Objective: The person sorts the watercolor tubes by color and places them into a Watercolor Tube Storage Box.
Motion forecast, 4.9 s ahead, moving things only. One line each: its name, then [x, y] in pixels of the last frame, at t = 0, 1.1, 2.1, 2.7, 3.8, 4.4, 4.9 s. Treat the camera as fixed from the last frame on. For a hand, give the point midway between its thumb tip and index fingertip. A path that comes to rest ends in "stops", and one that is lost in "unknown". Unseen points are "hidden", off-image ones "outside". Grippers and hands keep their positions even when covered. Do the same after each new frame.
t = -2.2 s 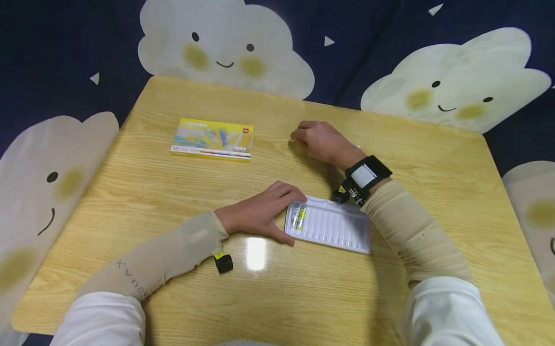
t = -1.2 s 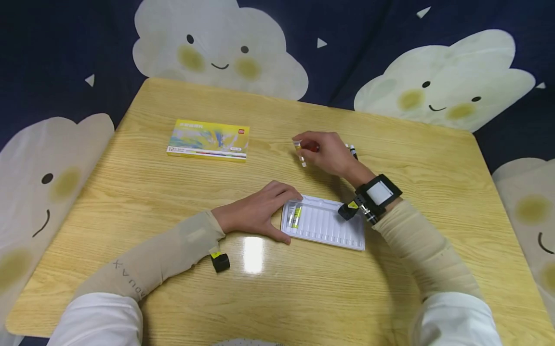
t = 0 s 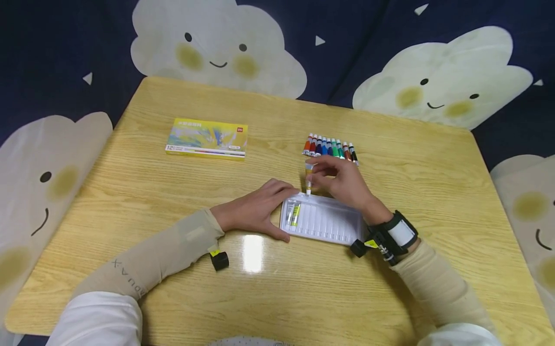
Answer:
golden yellow paint tube: [309, 179] [305, 207] [302, 214] stops
right hand: [310, 172] [308, 197] [305, 208] [304, 209] [307, 204] [309, 203] [314, 198]

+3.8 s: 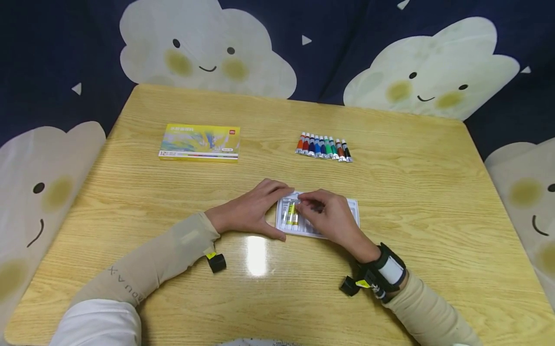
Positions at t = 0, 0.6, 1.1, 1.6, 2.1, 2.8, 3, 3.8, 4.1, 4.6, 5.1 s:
right hand: [301, 203] [303, 201] [307, 196] [315, 179] [315, 161] [307, 154] [305, 153] [299, 151] [298, 151] [296, 151] [294, 151]

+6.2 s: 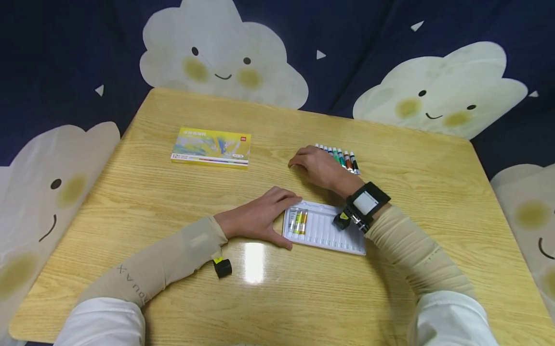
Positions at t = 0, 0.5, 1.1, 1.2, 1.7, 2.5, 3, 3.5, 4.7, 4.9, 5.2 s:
orange paint tube: hidden [296, 164] [305, 165] [307, 167] [315, 177] [321, 190] [320, 201] [317, 209] [311, 222] stops
right hand: [295, 165] [297, 164] [301, 164] [301, 166] [309, 173] [317, 183] [318, 193] [315, 200] [312, 211] stops

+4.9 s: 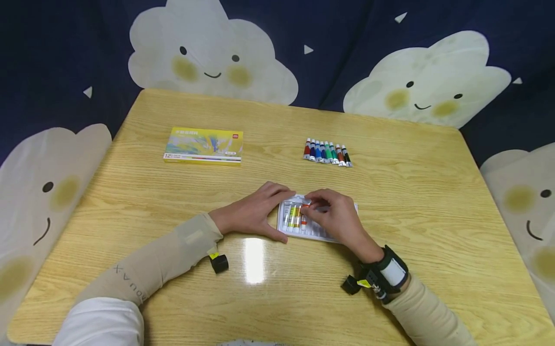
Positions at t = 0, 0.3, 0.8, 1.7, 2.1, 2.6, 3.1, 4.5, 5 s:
right hand: [306, 205] [307, 206] [305, 210] [306, 209] [308, 208] [308, 207] [319, 193] [309, 154] [306, 155]

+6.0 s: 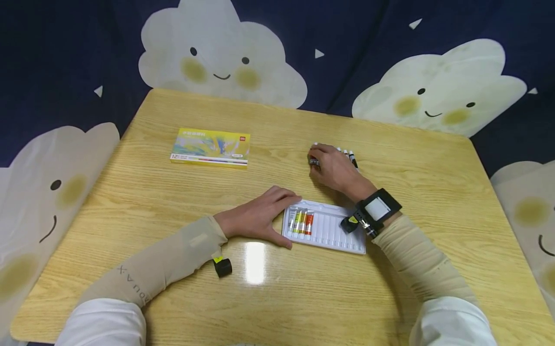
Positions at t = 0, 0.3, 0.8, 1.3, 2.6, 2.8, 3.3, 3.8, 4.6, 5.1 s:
dark red paint tube: [312, 156] [312, 157] [311, 157] hidden [305, 163] [307, 166] [311, 175] [316, 181] [322, 199] [322, 209]
right hand: [314, 160] [315, 159] [313, 160] [307, 161] [303, 158] [306, 159] [312, 166] [316, 171] [324, 189] [326, 199]

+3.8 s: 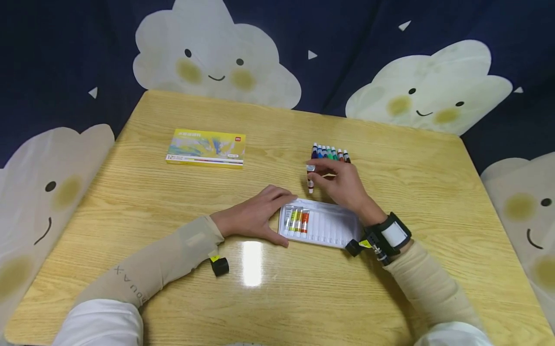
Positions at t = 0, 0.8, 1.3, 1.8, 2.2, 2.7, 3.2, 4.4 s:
dark red paint tube: [310, 180] [316, 197] [317, 207] [315, 214] [313, 217] [312, 219] [311, 222] [311, 223]
right hand: [311, 170] [319, 188] [321, 197] [318, 205] [317, 207] [315, 210] stops

